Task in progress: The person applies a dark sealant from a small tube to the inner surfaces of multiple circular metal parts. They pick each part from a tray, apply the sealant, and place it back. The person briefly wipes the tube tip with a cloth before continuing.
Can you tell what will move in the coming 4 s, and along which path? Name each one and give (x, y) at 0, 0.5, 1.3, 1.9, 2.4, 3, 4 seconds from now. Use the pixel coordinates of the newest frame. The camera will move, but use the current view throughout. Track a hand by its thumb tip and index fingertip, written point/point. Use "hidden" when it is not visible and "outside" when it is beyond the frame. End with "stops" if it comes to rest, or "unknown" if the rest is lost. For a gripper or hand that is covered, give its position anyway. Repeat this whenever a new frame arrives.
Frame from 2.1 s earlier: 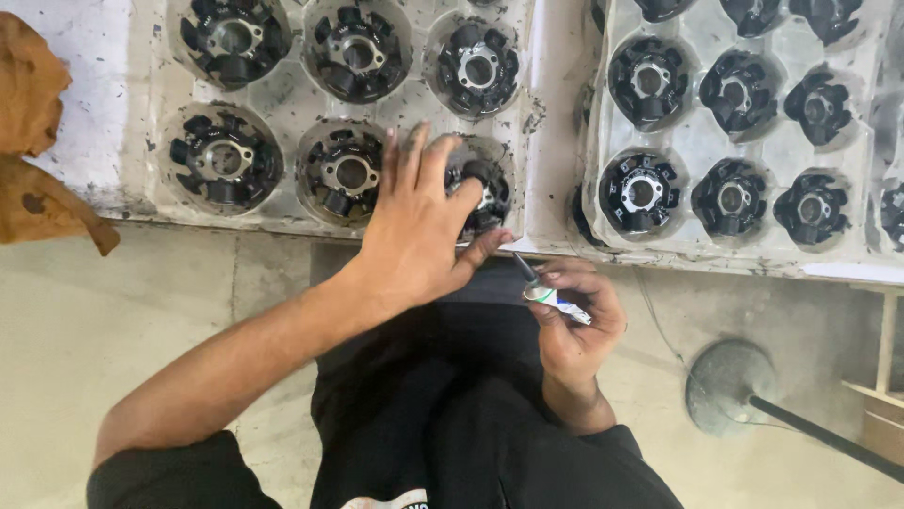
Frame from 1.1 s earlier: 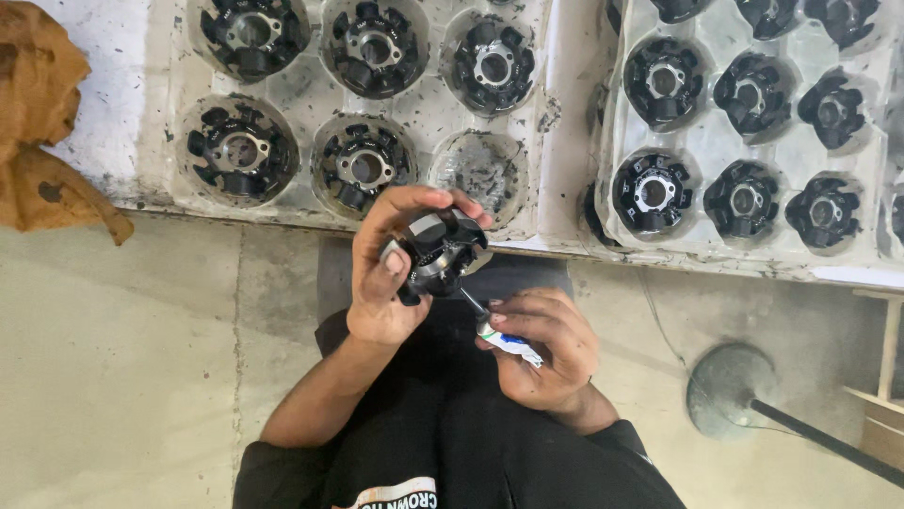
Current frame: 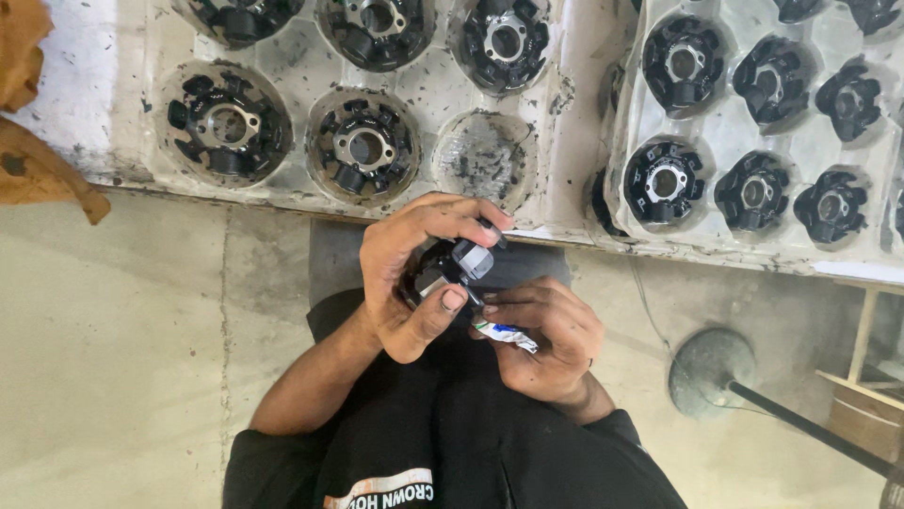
small white sealant tube: (503, 334) (519, 329) (520, 338) (556, 337) (580, 319) (619, 296) (536, 337)
black circular metal stator: (451, 273) (436, 251) (452, 257) (453, 221) (466, 196) (483, 163) (483, 163)
black circular metal stator: (504, 41) (504, 41) (504, 41) (504, 41) (504, 41) (540, 156) (464, 263)
left hand: (460, 296)/(481, 230) (368, 239)/(420, 194) (395, 226)/(456, 197) (401, 183)/(462, 155) (499, 113)/(503, 99) (543, 183)/(516, 143) (458, 301)/(492, 238)
right hand: (481, 314)/(494, 309) (499, 314)/(520, 309) (502, 326)/(522, 322) (530, 330)/(557, 320) (563, 320)/(583, 303) (605, 297)/(632, 284) (529, 323)/(524, 314)

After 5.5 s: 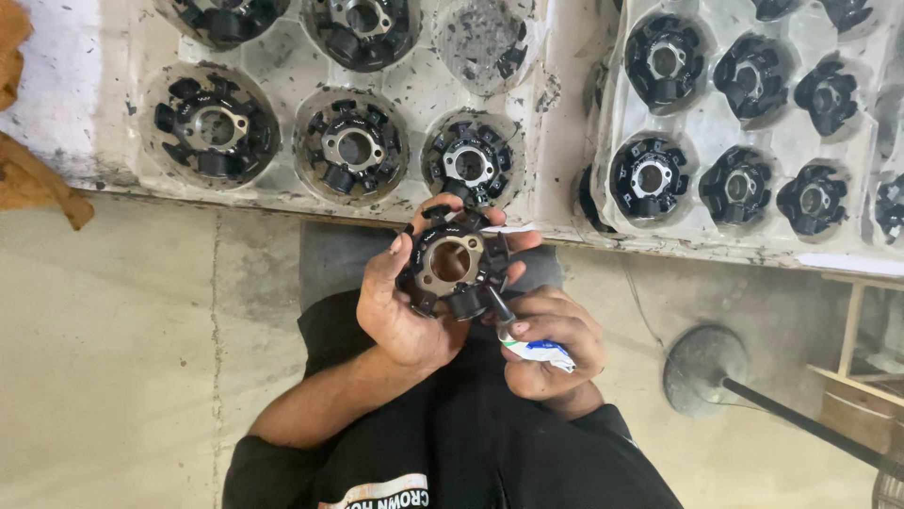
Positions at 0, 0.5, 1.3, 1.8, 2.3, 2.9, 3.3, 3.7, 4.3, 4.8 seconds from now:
small white sealant tube: (533, 348) (528, 345) (561, 334) (566, 327) (576, 319) (539, 347) (531, 347) (533, 351) (537, 355) (559, 354)
black circular metal stator: (452, 262) (455, 261) (447, 97) (484, 44) stops
black circular metal stator: hidden hidden hidden hidden outside (481, 246) (488, 266) (492, 260) (488, 255) (482, 258)
left hand: (394, 236)/(456, 201) (400, 226)/(464, 208) (403, 39)/(444, 36) outside (566, 22)/(527, 11) (431, 262)/(475, 217) (469, 293)/(505, 254) (473, 280)/(506, 254) (450, 257)/(484, 232) (424, 224)/(482, 203)
right hand: (510, 331)/(524, 322) (507, 326)/(517, 323) (543, 336)/(548, 316) (546, 323)/(553, 308) (553, 309)/(570, 297) (525, 343)/(516, 327) (513, 336)/(510, 329) (520, 335)/(514, 332) (520, 341)/(514, 335) (538, 344)/(536, 337)

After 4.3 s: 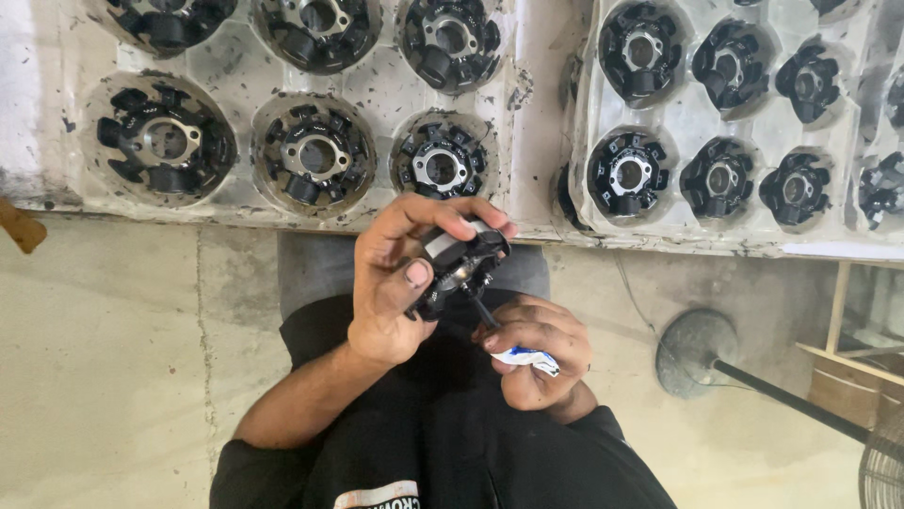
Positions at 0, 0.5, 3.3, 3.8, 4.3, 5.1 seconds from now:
small white sealant tube: (521, 358) (542, 356) (538, 333) (494, 350) (519, 361) (511, 369)
black circular metal stator: hidden hidden outside (369, 255) (430, 296) (442, 289)
left hand: (422, 267)/(459, 237) (397, 230)/(458, 205) outside (336, 294)/(348, 193) (415, 342)/(461, 282) (426, 328)/(465, 281)
right hand: (503, 344)/(497, 338) (521, 347)/(519, 339) (516, 340)/(526, 308) (458, 340)/(483, 332) (501, 360)/(493, 353) (500, 353)/(483, 352)

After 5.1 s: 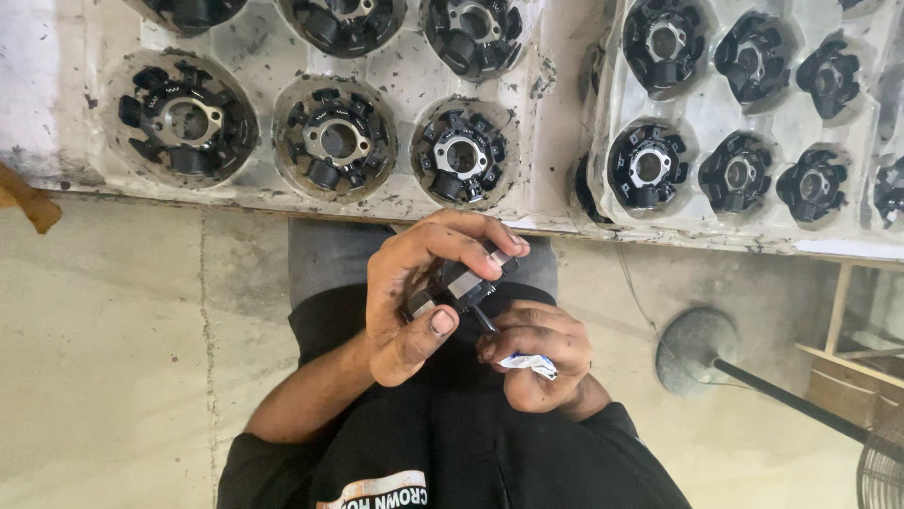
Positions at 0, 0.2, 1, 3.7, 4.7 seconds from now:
small white sealant tube: (524, 363) (523, 363) (537, 356) (528, 328) (513, 348)
black circular metal stator: (459, 281) (455, 279) (455, 275) outside hidden
left hand: (449, 319)/(486, 273) (442, 311)/(481, 264) (403, 253)/(460, 216) unknown
right hand: (513, 348)/(497, 346) (510, 345)/(494, 347) (520, 332)/(511, 337) (495, 326)/(526, 311) (479, 349)/(514, 331)

